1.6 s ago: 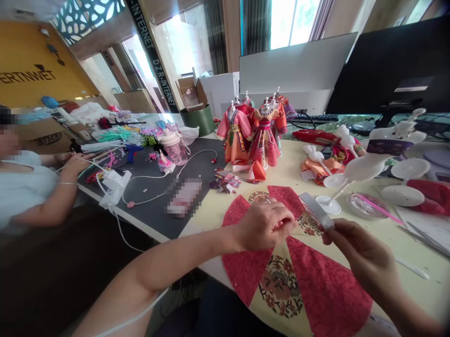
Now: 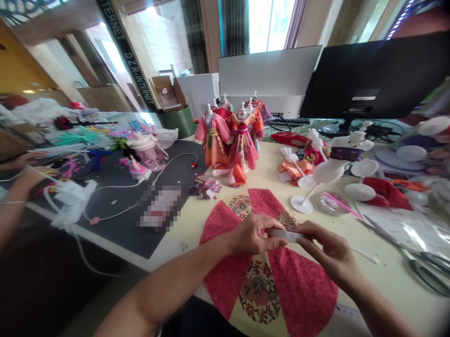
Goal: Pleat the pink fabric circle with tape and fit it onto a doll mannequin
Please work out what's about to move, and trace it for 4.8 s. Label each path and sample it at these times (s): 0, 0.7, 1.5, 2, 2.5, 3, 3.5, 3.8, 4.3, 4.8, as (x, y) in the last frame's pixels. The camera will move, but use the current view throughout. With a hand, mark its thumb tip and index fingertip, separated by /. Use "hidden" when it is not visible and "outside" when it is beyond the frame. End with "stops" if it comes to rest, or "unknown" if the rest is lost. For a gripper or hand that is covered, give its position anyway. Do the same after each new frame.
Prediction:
roll of tape: (283, 234) (282, 226) (278, 222) (276, 224) (276, 224) (279, 226) (280, 221) (281, 225) (279, 223) (285, 226)
left hand: (289, 245)/(286, 235) (291, 245)/(282, 240) (289, 240)/(291, 229) (286, 236)/(289, 228) (285, 236)/(290, 227) (286, 236)/(292, 229) (288, 237)/(287, 231) (287, 236)/(289, 229) (283, 228)/(285, 221) (285, 231)/(289, 221)
right hand: (297, 238)/(293, 235) (297, 238)/(295, 237) (298, 233)/(298, 239) (297, 230)/(298, 238) (298, 232)/(297, 238) (299, 234)/(297, 238) (303, 236)/(298, 238) (303, 234)/(298, 236) (316, 228)/(308, 218) (296, 237)/(294, 231)

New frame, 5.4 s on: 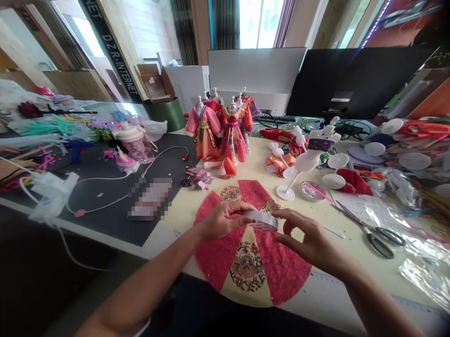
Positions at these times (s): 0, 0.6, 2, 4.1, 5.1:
roll of tape: (260, 220) (266, 226) (276, 206) (267, 228) (269, 238)
right hand: (279, 234)/(272, 218) (277, 234)/(276, 234) (281, 221)/(280, 223) (280, 244)/(272, 245) (298, 274)/(299, 256)

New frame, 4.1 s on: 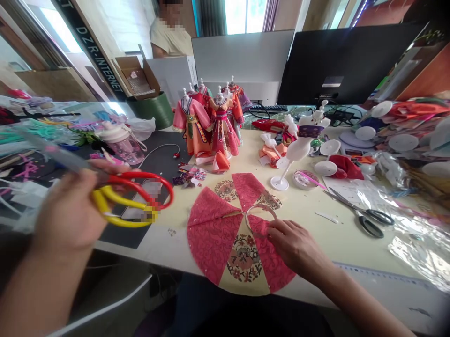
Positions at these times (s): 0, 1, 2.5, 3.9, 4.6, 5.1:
roll of tape: (261, 220) (263, 228) (249, 207) (176, 197) (295, 212) (298, 214)
red and yellow handled scissors: hidden (304, 243) (298, 235) (305, 232) (356, 253) (321, 245)
small strip of clear tape: hidden hidden hidden (273, 203) (313, 216) (285, 218)
right hand: (274, 234)/(267, 236) (291, 262)/(292, 245) (297, 248)/(307, 238) (304, 244)/(317, 233) (351, 267)/(371, 256) (320, 256)/(334, 247)

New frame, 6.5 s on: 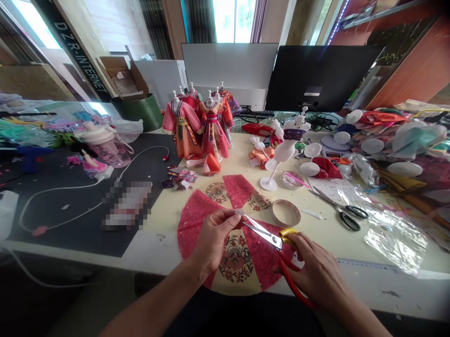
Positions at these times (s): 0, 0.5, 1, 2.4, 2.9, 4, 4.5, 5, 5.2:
red and yellow handled scissors: (279, 243) (328, 224) (329, 222) (326, 224) stops
small strip of clear tape: (240, 213) (244, 220) (243, 213) (243, 214) (245, 215) (243, 217) (241, 211) (248, 223) (250, 225)
left hand: (240, 214)/(240, 213) (245, 229)/(248, 216) (237, 221)/(243, 212) (244, 216)/(245, 218) (247, 213)/(246, 219) (248, 217)/(242, 223) (233, 198)/(233, 203) (239, 240)/(243, 237) (241, 245)/(245, 241)
right hand: (281, 256)/(285, 237) (322, 233)/(336, 226) (326, 231)/(339, 225) (247, 215)/(245, 218) (247, 215)/(248, 222) (245, 218)/(248, 226) (253, 211)/(251, 215) (267, 227)/(261, 219) (270, 230)/(265, 222)

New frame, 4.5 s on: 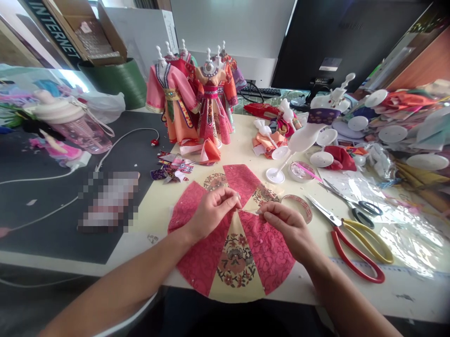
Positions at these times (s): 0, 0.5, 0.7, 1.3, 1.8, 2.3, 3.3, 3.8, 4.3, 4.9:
small strip of clear tape: (249, 212) (256, 224) (258, 227) (258, 220) (245, 216) stops
left hand: (239, 197)/(239, 202) (246, 244)/(250, 240) (247, 250)/(251, 245) unknown
right hand: (264, 213)/(261, 216) (280, 232)/(271, 220) (284, 236)/(275, 223) (285, 236)/(272, 226) (260, 227)/(248, 219) (258, 228)/(247, 219) (259, 222)/(246, 219) (258, 221)/(245, 218) (259, 219)/(245, 218) (261, 219)/(248, 219)

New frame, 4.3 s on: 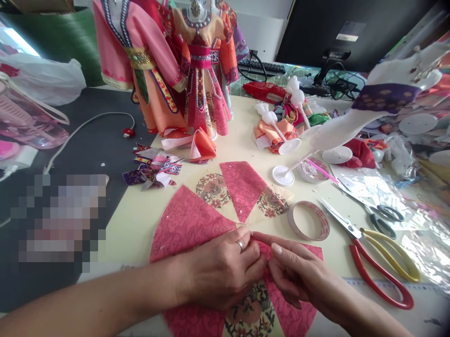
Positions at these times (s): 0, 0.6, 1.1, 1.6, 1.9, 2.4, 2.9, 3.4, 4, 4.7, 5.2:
left hand: (257, 280)/(264, 263) (257, 280)/(268, 260) (255, 287)/(270, 255) (258, 290)/(267, 256) (258, 289)/(266, 250) (258, 290)/(266, 249) (258, 289)/(265, 249) (261, 294)/(266, 248) (259, 294)/(269, 250) (258, 270)/(265, 232) (247, 261)/(253, 239)
right hand: (270, 244)/(249, 235) (275, 245)/(254, 235) (272, 257)/(255, 238) (276, 251)/(263, 238) (271, 249)/(258, 233) (271, 247)/(258, 231) (268, 244)/(256, 231) (268, 244)/(257, 234) (269, 244)/(257, 233) (269, 244)/(260, 236) (272, 242)/(264, 233)

